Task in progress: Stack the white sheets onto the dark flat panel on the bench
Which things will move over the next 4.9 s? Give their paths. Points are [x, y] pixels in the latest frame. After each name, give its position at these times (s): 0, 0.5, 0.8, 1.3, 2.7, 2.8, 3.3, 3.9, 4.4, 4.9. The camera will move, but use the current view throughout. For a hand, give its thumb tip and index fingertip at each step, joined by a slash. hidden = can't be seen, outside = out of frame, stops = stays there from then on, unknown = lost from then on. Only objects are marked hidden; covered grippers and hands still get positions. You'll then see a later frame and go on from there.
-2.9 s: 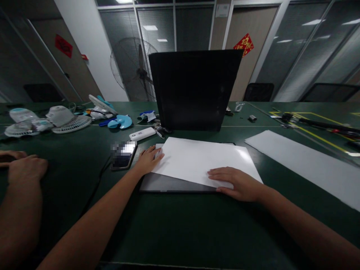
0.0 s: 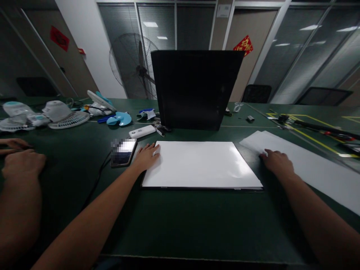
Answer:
translucent white sheet: [295, 165] [298, 164] [283, 156] [226, 161] [199, 164] stops
translucent white sheet: [307, 159] [307, 159] [307, 159] [307, 159] [307, 159] [307, 159] [294, 165] [288, 162] [232, 161] [220, 163]
right hand: [261, 154]/[265, 151] [270, 155]/[269, 147] [258, 148]/[259, 146] [224, 172]/[216, 161] [248, 153]/[250, 146] [257, 152]/[262, 146] [261, 153]/[263, 153] [263, 154]/[259, 152] [216, 181]/[211, 179] [247, 156]/[254, 159]

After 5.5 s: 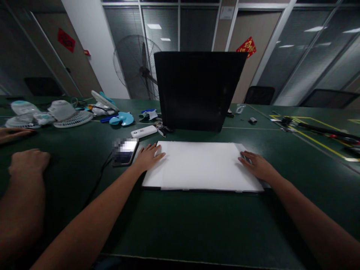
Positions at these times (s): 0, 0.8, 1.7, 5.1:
translucent white sheet: [208, 167] [206, 166] [200, 166] [342, 199]
left hand: [164, 154]/[160, 146] [163, 155]/[160, 146] [159, 154]/[159, 146] [277, 192]/[273, 192]
right hand: [239, 159]/[240, 154] [244, 156]/[247, 153] [241, 158]/[242, 154] outside/[359, 213]

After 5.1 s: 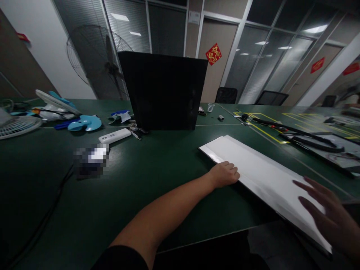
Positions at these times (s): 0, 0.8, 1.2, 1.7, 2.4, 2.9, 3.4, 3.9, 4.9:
dark flat panel: [256, 197] [248, 192] [246, 191] [242, 182] [248, 184] [177, 187] [177, 185] [179, 189] [179, 189]
glossy white sheet: [262, 178] [242, 171] [239, 170] [241, 165] [258, 160] [267, 167] stops
translucent white sheet: [269, 171] [260, 162] [259, 161] [258, 159] [265, 151] [258, 150] [264, 155] [236, 174] [177, 180]
left hand: [235, 175]/[233, 175] [235, 175]/[234, 176] [232, 174]/[229, 178] [234, 173]/[234, 173] [223, 186]/[231, 181] [153, 213]/[166, 198] [168, 224]/[175, 208] [139, 224]/[129, 201] [137, 224]/[124, 208]
right hand: [290, 197]/[280, 178] [247, 180]/[243, 168] [246, 177]/[242, 166] [244, 174]/[241, 163] [245, 159]/[246, 152] [247, 156]/[249, 151] [252, 159]/[248, 155] [232, 192]/[220, 184] [225, 193]/[228, 178]

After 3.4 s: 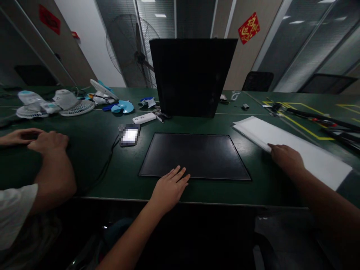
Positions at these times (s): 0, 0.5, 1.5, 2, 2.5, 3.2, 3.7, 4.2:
translucent white sheet: hidden [291, 152] [291, 152] [291, 152] [290, 153] [279, 151] [273, 150] [248, 144]
translucent white sheet: [287, 146] [248, 157] [193, 155] stops
left hand: [183, 183]/[189, 175] [163, 178]/[156, 162] [161, 178]/[152, 167] [162, 179]/[153, 165] stops
right hand: [271, 149]/[269, 146] [242, 172]/[231, 164] [235, 173]/[241, 162] [271, 157]/[286, 154] [275, 159]/[278, 159] [274, 159]/[282, 160] [283, 163]/[287, 168] [262, 167]/[266, 166]

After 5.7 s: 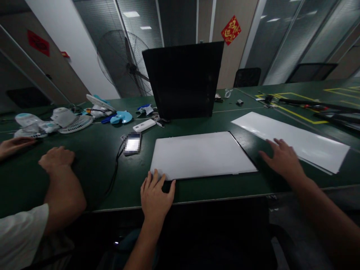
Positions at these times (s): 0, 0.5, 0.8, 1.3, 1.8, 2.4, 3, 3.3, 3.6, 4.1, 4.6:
glossy white sheet: [288, 139] [287, 137] [288, 137] [281, 135] [203, 143] [199, 152] [197, 153] [202, 154] [202, 153] [202, 154] [199, 152]
left hand: [171, 181]/[167, 176] [171, 180]/[167, 174] [172, 181]/[168, 175] [170, 181]/[167, 175] [171, 179]/[160, 169] [170, 178]/[144, 166] [168, 179]/[159, 167] [168, 181]/[165, 173] [170, 182]/[165, 172] [175, 181]/[164, 170] [174, 180]/[161, 169]
right hand: [262, 152]/[268, 142] [285, 148]/[295, 148] [285, 148]/[292, 149] [296, 150]/[294, 148] [241, 165]/[239, 158] [227, 174]/[222, 166] [233, 175]/[225, 169] [236, 172]/[227, 168] [235, 173]/[227, 169] [234, 173]/[227, 167] [233, 172]/[226, 164]

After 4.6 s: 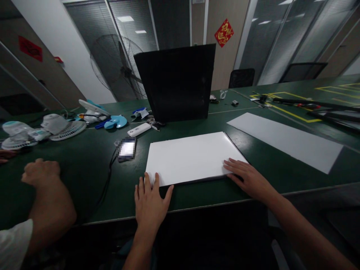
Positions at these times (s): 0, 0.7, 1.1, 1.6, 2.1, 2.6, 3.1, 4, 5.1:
translucent white sheet: [283, 139] [282, 137] [280, 139] [242, 141] [199, 155] [191, 156] [190, 157] stops
left hand: [170, 186]/[156, 174] [170, 188]/[164, 174] [170, 187]/[164, 174] [169, 187]/[163, 174] [170, 186]/[156, 173] [168, 184]/[138, 173] [169, 186]/[157, 177] stops
right hand: [230, 176]/[222, 167] [281, 155]/[291, 153] [288, 158]/[289, 163] [265, 166]/[257, 158] [244, 170]/[235, 164] [242, 173]/[232, 168] [239, 175]/[231, 166] [240, 172]/[235, 164] [241, 171]/[236, 165]

